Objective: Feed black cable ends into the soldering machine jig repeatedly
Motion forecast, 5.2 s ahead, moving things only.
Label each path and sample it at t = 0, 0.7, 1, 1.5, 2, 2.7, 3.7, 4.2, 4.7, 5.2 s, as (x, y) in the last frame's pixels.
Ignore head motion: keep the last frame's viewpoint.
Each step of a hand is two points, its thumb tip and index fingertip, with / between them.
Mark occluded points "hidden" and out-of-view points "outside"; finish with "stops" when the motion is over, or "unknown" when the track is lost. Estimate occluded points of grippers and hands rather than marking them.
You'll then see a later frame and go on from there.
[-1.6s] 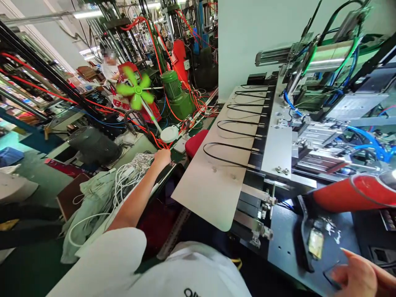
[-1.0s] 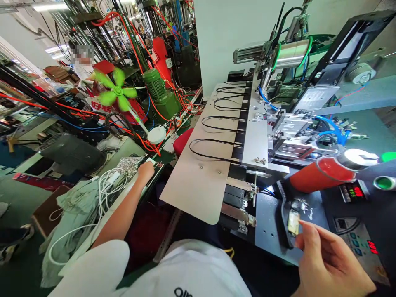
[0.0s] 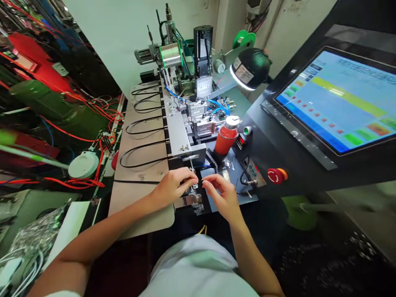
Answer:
black cable: (127, 181) (124, 198) (121, 196) (121, 194) (121, 192) (121, 189) (128, 166) (123, 166) (116, 165) (116, 174)
left hand: (197, 180)/(197, 185) (196, 176)/(195, 182) (188, 172)/(189, 177) (189, 171)/(189, 176) (188, 173)/(191, 171) (187, 175)/(192, 173) (120, 160)/(126, 165) unknown
right hand: (204, 183)/(202, 186) (204, 175)/(202, 182) (210, 174)/(209, 182) (204, 172)/(204, 180) (197, 167)/(199, 176) (199, 167)/(200, 177) (238, 181)/(228, 180) (222, 175)/(215, 181) (217, 180)/(210, 182) (201, 185)/(204, 194)

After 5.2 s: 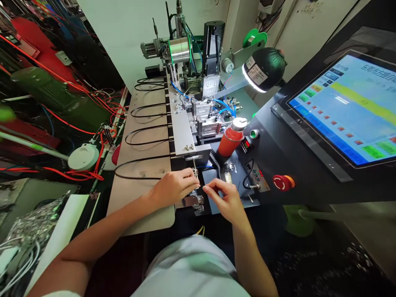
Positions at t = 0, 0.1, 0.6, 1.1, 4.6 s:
black cable: (116, 171) (115, 170) (126, 183) (120, 178) (122, 156)
left hand: (198, 184)/(197, 189) (198, 187)/(196, 193) (196, 176)/(196, 184) (188, 171)/(188, 177) (85, 172)/(95, 169)
right hand: (203, 187)/(206, 196) (201, 191)/(205, 200) (206, 180)/(203, 184) (211, 178)/(208, 183) (218, 186)/(216, 185)

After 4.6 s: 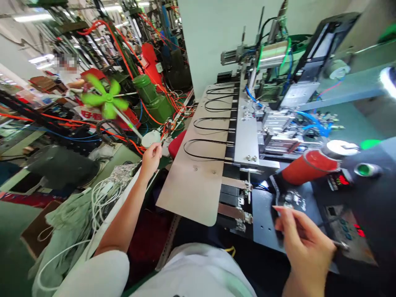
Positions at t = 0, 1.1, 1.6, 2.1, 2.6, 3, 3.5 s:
black cable: hidden (184, 184) (182, 177) (183, 182) (180, 174) stops
left hand: (161, 148)/(165, 148) (262, 195)/(258, 200) (253, 186)/(250, 192) (262, 193)/(257, 199) (246, 181)/(243, 186) (245, 180)/(243, 186) (247, 181)/(245, 183)
right hand: (281, 211)/(276, 209) (267, 196)/(262, 205) (264, 193)/(259, 194) (267, 199)/(262, 200) (279, 196)/(270, 201) (271, 191)/(264, 199) (259, 180)/(258, 192)

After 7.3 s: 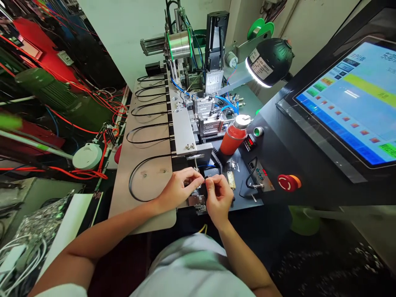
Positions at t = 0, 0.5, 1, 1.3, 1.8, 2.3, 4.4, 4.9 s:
black cable: (130, 182) (122, 178) (122, 178) (123, 178) (122, 177) (117, 174) (124, 155) (124, 155)
left hand: (204, 179)/(202, 186) (192, 169)/(192, 177) (191, 170)/(192, 177) (191, 169)/(192, 177) (192, 169)/(192, 176) (189, 174)/(197, 172) (79, 194)/(79, 197) (196, 175)/(194, 181)
right hand: (208, 179)/(207, 188) (214, 175)/(211, 182) (209, 175)/(206, 182) (206, 174)/(204, 179) (203, 169)/(205, 178) (200, 166)/(202, 177) unknown

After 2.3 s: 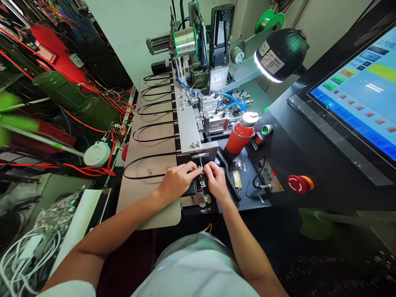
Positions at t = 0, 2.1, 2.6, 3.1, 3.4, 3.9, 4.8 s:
black cable: (124, 172) (130, 153) stops
black cable: hidden hidden (125, 191) (129, 183) (128, 197) (125, 197) (124, 197)
left hand: (194, 173)/(202, 171) (90, 190)/(89, 193) (201, 174)/(199, 179) (205, 186)/(205, 191) (207, 176)/(206, 182) (195, 167)/(196, 176) (197, 168)/(197, 176)

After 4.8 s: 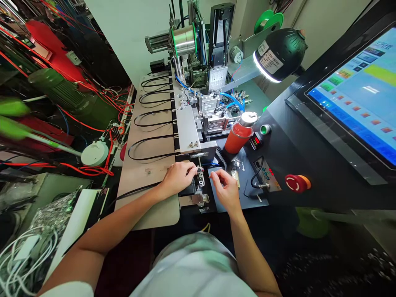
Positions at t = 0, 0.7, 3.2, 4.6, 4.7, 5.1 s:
black cable: (122, 196) (122, 195) hidden (128, 175) stops
right hand: (212, 173)/(211, 182) (204, 165)/(207, 175) (224, 182)/(217, 186) (222, 176)/(219, 183) (221, 176)/(219, 183) (207, 167)/(209, 177)

